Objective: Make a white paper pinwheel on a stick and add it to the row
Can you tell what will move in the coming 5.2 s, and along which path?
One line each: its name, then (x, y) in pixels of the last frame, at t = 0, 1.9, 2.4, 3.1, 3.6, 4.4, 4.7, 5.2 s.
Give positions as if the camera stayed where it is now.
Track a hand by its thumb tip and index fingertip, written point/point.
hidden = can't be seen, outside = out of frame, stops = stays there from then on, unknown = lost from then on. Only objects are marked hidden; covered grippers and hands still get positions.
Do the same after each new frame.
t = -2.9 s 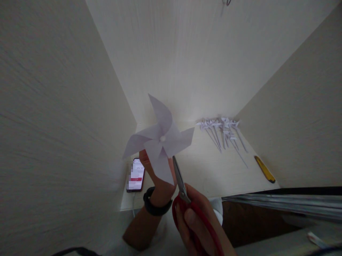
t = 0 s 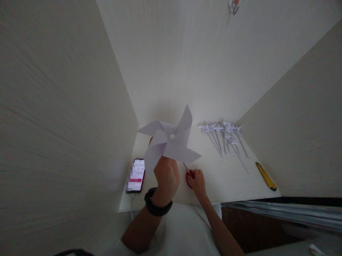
white paper pinwheel head: (172, 137) hidden (175, 137) (205, 147) (206, 153) (212, 153) (219, 152) (226, 153)
right hand: (188, 173)/(190, 170) (188, 172)/(190, 169) (188, 170)/(191, 169) (223, 156)/(222, 153) (212, 154)/(213, 156) (215, 154)/(215, 157) (220, 155)/(222, 157) (226, 156)/(228, 158)

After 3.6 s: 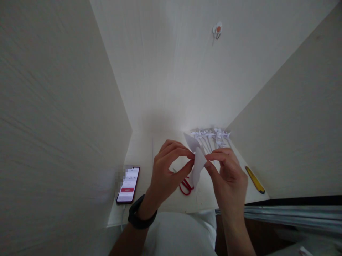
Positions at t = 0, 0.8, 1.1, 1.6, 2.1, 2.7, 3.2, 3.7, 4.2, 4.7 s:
white paper pinwheel head: (198, 158) (203, 158) (210, 157) (216, 158) (216, 158) (233, 164) (247, 185) (228, 194) (230, 171) (227, 170)
white paper stick: (153, 149) (153, 149) (153, 149) (152, 151) (167, 150) (201, 148) (213, 162) (216, 166) (200, 176) (210, 169)
left hand: (195, 159)/(195, 161) (198, 159)/(199, 160) (178, 147)/(179, 146) (156, 160)/(153, 157) unknown
right hand: (203, 158)/(204, 160) (206, 158)/(206, 162) (211, 160)/(212, 162) (216, 160)/(218, 162) (216, 160)/(217, 160) (227, 158)/(223, 147) (230, 165)/(224, 172) (215, 171)/(205, 175) (227, 171)/(225, 162) (230, 169)/(229, 172)

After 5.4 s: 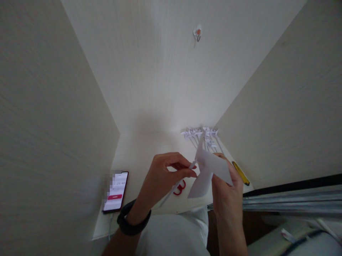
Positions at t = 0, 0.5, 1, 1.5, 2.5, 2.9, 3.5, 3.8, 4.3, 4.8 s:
white paper pinwheel head: (207, 166) (207, 167) (206, 168) (204, 168) (205, 173) (206, 171) (200, 169) (195, 157) (197, 157) (200, 158)
white paper stick: (179, 183) (180, 184) (182, 181) (190, 170) (193, 173) (179, 177) (175, 182) (173, 184) (176, 190) (177, 190)
left hand: (196, 171)/(195, 173) (197, 174)/(196, 175) (198, 174)/(196, 177) (197, 173)/(194, 176) (193, 172)/(194, 176) (191, 174)/(195, 174) (190, 171)/(198, 172) (192, 167)/(189, 162) (196, 169)/(192, 161) (197, 170)/(192, 167)
right hand: (207, 166)/(208, 164) (206, 167)/(209, 172) (205, 168)/(209, 174) (203, 168)/(206, 172) (199, 177)/(201, 179) (202, 172)/(204, 173) (200, 172)/(203, 176) (207, 166)/(212, 159) (198, 168)/(196, 149) (198, 161)/(197, 155)

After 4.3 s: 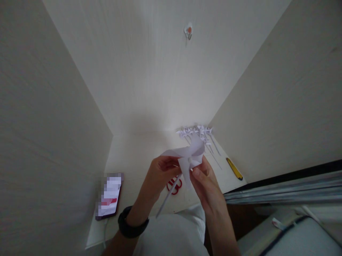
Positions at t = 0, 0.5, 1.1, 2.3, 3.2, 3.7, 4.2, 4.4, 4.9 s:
white paper pinwheel head: (190, 156) (194, 157) (193, 161) (192, 149) (178, 136) (182, 137) (180, 136) (178, 133) (178, 137)
white paper stick: (170, 191) (172, 191) (173, 192) (175, 189) (175, 173) (178, 174) (177, 174) (176, 174) (175, 176)
left hand: (190, 169)/(186, 161) (191, 170)/(186, 167) (188, 171)/(185, 170) (186, 170)/(185, 169) (178, 161)/(179, 159) (179, 163)/(182, 162) (179, 162)/(180, 160) stops
right hand: (192, 168)/(190, 149) (191, 161)/(191, 155) (195, 162)/(194, 160) (202, 159)/(195, 152) (168, 187)/(175, 188) (169, 189)/(177, 188) (168, 187)/(177, 188) (169, 186)/(176, 187) (168, 186)/(174, 189)

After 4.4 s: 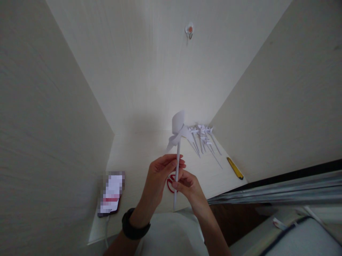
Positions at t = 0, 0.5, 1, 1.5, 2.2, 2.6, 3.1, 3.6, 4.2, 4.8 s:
white paper pinwheel head: (179, 131) (179, 135) (178, 135) (178, 133) (175, 132) (175, 132) (176, 133) (174, 132) (170, 133) (171, 133)
left hand: (180, 160)/(181, 157) (179, 160)/(180, 157) (178, 162)/(179, 159) (178, 162)/(177, 160) (177, 162)/(175, 160) (177, 162)/(175, 160) (178, 162)/(175, 160) (154, 145)/(149, 139) (154, 140)/(149, 136) (153, 140)/(149, 138)
right hand: (170, 183)/(178, 185) (170, 183)/(175, 186) (169, 185)/(173, 187) (168, 185)/(172, 188) (168, 183)/(171, 188) stops

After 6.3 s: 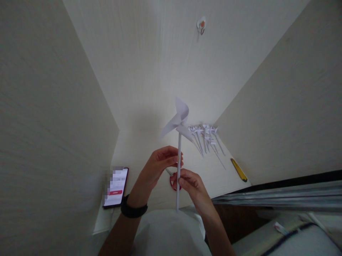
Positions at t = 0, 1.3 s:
white paper stick: (179, 169) (176, 159)

